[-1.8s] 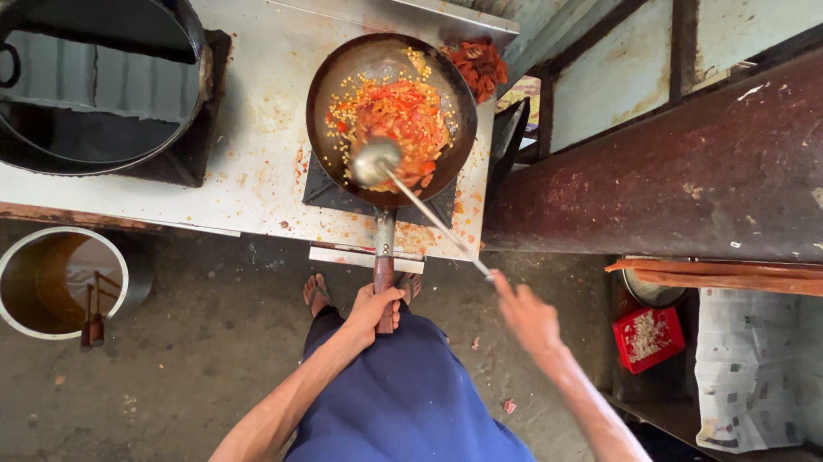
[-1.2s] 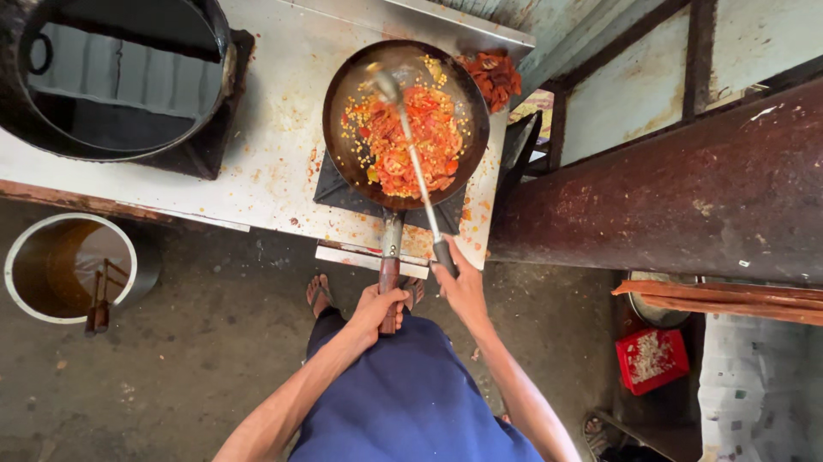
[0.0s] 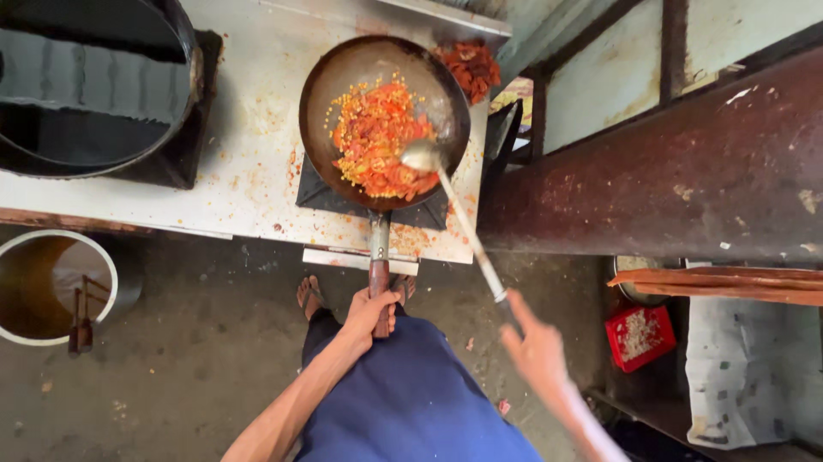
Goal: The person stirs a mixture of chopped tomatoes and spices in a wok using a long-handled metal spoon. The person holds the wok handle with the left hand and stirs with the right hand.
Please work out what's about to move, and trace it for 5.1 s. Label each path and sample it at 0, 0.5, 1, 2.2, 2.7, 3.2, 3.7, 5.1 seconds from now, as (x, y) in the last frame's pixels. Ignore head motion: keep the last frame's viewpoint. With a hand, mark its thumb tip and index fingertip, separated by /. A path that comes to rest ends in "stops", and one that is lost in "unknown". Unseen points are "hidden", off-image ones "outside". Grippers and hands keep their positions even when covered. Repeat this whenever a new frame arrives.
long-handled metal ladle: (464, 223) (447, 155) (468, 228) (444, 167) (455, 182) (452, 209) (434, 200) (425, 166)
right hand: (508, 329)/(515, 289) (446, 258)/(457, 228) (549, 333)/(549, 292) (491, 254)/(498, 220) (512, 267)/(514, 230) (509, 289)/(511, 251) (490, 273)/(495, 236) (479, 250)/(485, 217)

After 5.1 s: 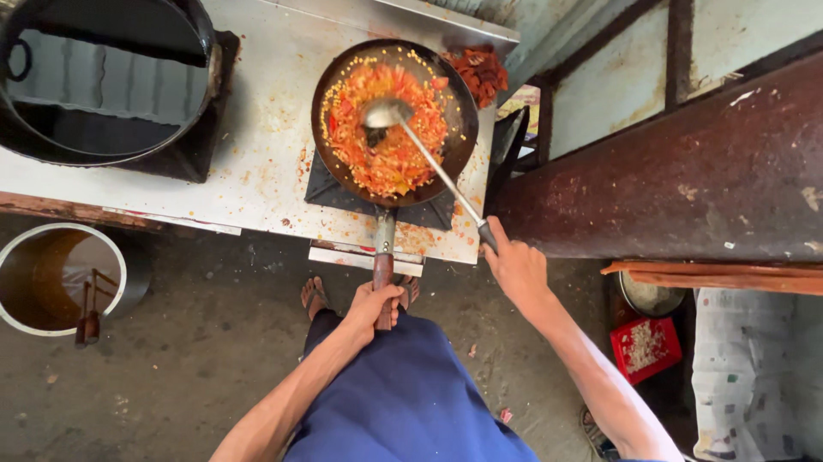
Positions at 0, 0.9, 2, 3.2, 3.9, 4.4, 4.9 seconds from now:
long-handled metal ladle: (435, 166) (422, 144) (476, 153) (495, 227) (445, 197) (440, 176) (461, 174)
right hand: (485, 250)/(491, 218) (423, 247)/(430, 226) (539, 240)/(535, 204) (573, 322)/(577, 283) (492, 273)/(500, 244) (485, 256)/(494, 224) (500, 253)/(510, 222)

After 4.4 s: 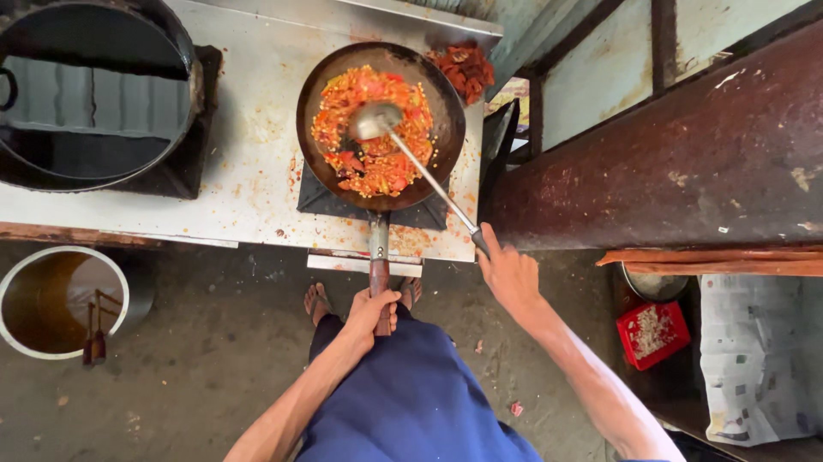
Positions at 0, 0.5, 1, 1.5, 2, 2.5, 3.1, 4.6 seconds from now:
long-handled metal ladle: (428, 176) (449, 173) (463, 192) (445, 179) (448, 186) (467, 195) (477, 200) (466, 240)
small wok with wooden handle: (381, 128) (382, 128) (383, 127) (378, 120) (386, 121) (386, 121) (386, 121) (365, 122)
left hand: (397, 294)/(392, 298) (398, 293)/(392, 296) (396, 294)/(390, 298) (372, 272)/(391, 292) (389, 244)/(373, 238) (371, 230)/(368, 221) (371, 235)/(366, 233) (397, 284)/(398, 292)
right hand: (477, 253)/(485, 221) (492, 250)/(501, 219) (516, 273)/(523, 242) (495, 261)/(500, 233) (493, 270)/(501, 248) (498, 294)/(498, 277) (509, 302)/(510, 278) (528, 320)/(532, 280)

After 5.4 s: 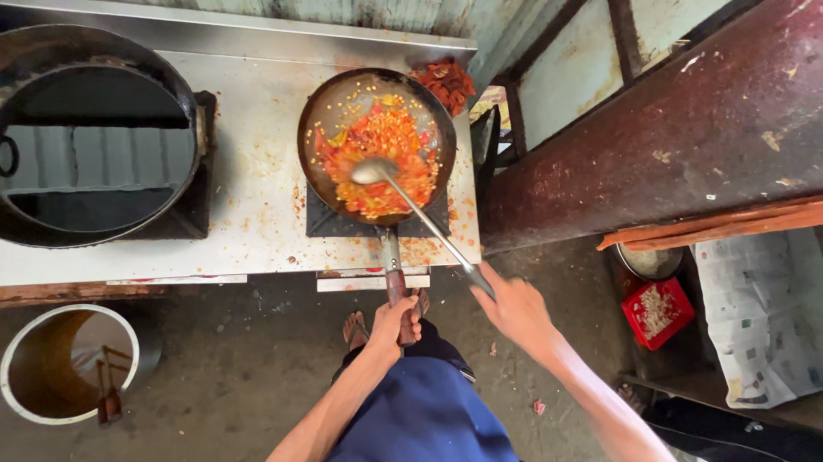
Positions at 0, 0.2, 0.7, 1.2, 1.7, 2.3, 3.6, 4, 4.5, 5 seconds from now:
long-handled metal ladle: (426, 219) (441, 196) (452, 221) (424, 209) (421, 182) (444, 229) (440, 230) (435, 222) (219, 196) (208, 198)
small wok with wooden handle: (377, 149) (376, 147) (378, 149) (376, 149) (375, 148) (377, 149) (374, 150) (369, 147) (363, 155) (361, 155)
right hand: (479, 292)/(483, 261) (479, 262)/(484, 237) (492, 284)/(500, 256) (481, 274)/(476, 264) (463, 259)/(463, 249) (480, 297)/(484, 282) (458, 314)/(465, 317) (453, 313)/(455, 327) (303, 272)/(323, 284) (267, 253)/(282, 262)

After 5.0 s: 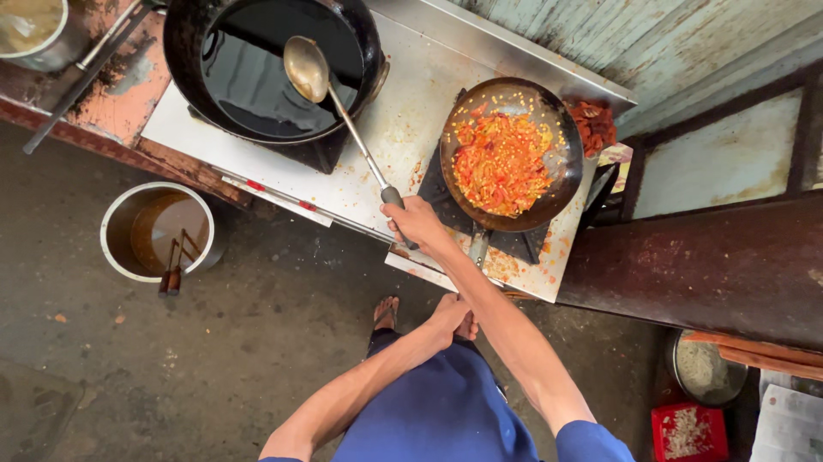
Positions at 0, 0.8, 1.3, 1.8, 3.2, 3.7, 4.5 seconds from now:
long-handled metal ladle: (359, 140) (437, 138) (549, 206) (511, 209) (543, 223) (564, 200) (550, 207)
right hand: (383, 208)/(390, 222) (465, 229)/(462, 243) (545, 282)/(542, 291) (512, 296)/(513, 307) (571, 306)/(585, 272) (585, 284)/(599, 259) (564, 292)/(569, 277)

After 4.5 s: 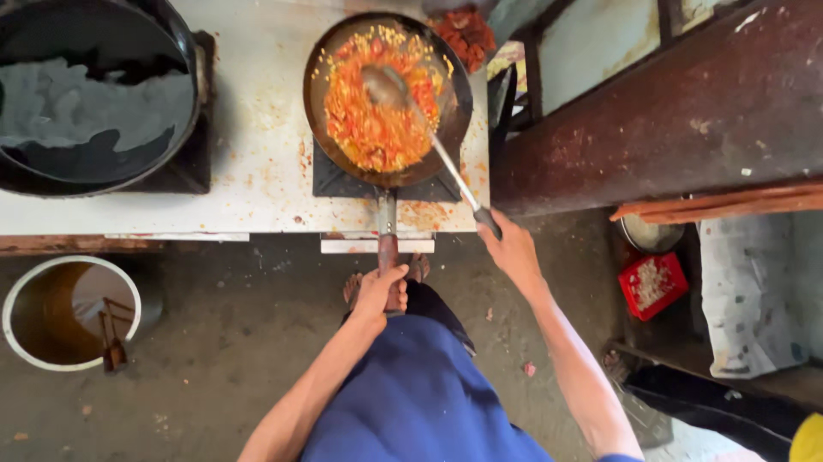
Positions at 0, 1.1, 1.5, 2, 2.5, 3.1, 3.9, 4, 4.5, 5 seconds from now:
long-handled metal ladle: (440, 150) (447, 147) (454, 152) (444, 187) (443, 149) (457, 159) (433, 181) (431, 145) (438, 194) (450, 163)
left hand: (404, 268)/(399, 277) (402, 269)/(398, 277) (404, 271)/(401, 278) (403, 270)/(400, 279) (404, 271)/(399, 279) (403, 272)/(399, 280) (399, 271)/(396, 278) (398, 270)/(393, 277) (373, 260)/(398, 274) (352, 253)/(363, 257)
right hand: (481, 232)/(483, 213) (483, 222)/(487, 209) (481, 228)/(490, 211) (485, 259)/(490, 241) (482, 223)/(486, 208) (469, 245)/(472, 228) (509, 262)/(500, 229) (513, 217)/(497, 184) (473, 281)/(484, 253) (485, 243)/(494, 224)

